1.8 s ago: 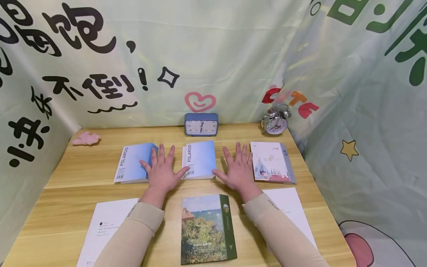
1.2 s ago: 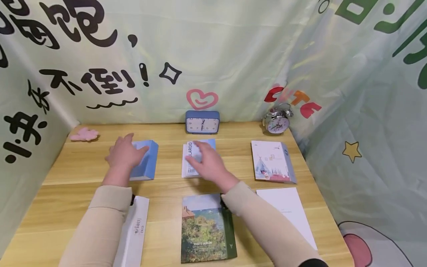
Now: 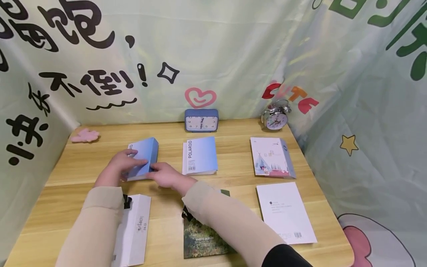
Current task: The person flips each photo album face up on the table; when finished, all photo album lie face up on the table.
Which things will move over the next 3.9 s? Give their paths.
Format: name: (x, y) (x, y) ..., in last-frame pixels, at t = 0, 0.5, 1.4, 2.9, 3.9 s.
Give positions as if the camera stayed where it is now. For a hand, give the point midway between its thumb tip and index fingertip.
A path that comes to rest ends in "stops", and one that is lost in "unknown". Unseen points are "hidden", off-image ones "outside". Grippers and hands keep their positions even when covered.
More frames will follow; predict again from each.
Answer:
left hand: (143, 157) (142, 153) (141, 148) (128, 159) (123, 159)

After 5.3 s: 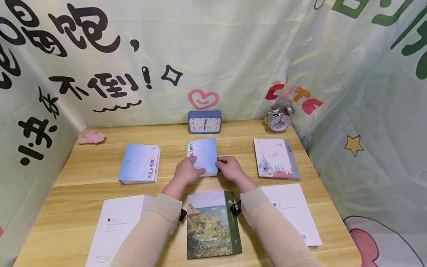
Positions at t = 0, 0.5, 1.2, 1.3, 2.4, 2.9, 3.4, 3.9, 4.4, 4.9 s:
left hand: (203, 163) (209, 155) (213, 152) (213, 150) (208, 150) (206, 156) (206, 158) (201, 161) stops

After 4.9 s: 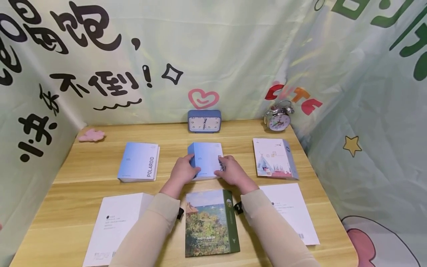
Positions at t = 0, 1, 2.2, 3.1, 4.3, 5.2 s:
white and pink illustrated photo album: (274, 158) (274, 158) (270, 155) (267, 150) (263, 149) (263, 150)
left hand: (199, 161) (259, 166) (264, 177) (276, 152) (272, 150) (269, 152)
right hand: (220, 164) (292, 159) (290, 157) (280, 153) (277, 153) (278, 159)

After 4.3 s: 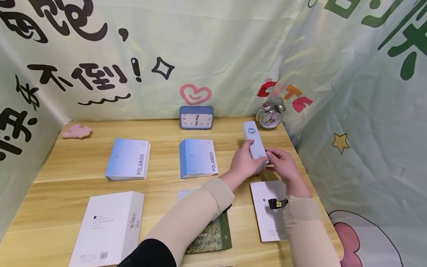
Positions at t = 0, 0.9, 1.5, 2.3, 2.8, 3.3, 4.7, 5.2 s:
white photo album with Chinese title: (109, 229) (109, 229) (109, 229) (109, 229) (109, 229) (109, 229) (120, 218) (122, 217)
left hand: (264, 148) (262, 149) (261, 160) (253, 163) (176, 172) (105, 217) (117, 211) (119, 213)
right hand: (269, 150) (270, 156) (273, 160) (270, 160) (223, 171) (147, 219) (135, 223) (130, 223)

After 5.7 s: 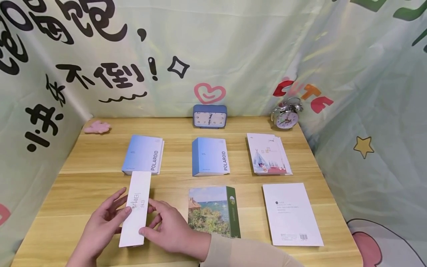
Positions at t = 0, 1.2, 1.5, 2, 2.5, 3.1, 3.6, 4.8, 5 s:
white photo album with Chinese title: (135, 209) (135, 209) (132, 211) (131, 215) stops
green landscape painting photo album: (213, 217) (213, 217) (213, 217) (213, 217) (213, 217) (213, 217) (215, 218) (222, 213) (221, 213)
left hand: (131, 198) (127, 204) (120, 204) (119, 208) (112, 208) (176, 192) (202, 210) (216, 209) (215, 209)
right hand: (144, 215) (152, 215) (154, 215) (150, 221) (151, 220) (212, 195) (233, 209) (239, 201) (238, 202)

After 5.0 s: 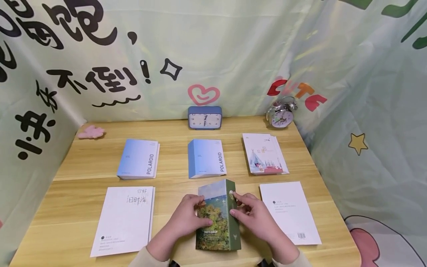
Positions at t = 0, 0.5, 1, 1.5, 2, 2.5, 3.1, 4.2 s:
left hand: (212, 211) (213, 208) (223, 199) (224, 203) (223, 202) (222, 205) (213, 205) (196, 210)
right hand: (235, 203) (233, 201) (231, 199) (229, 200) (230, 203) (228, 207) (228, 206) (221, 210)

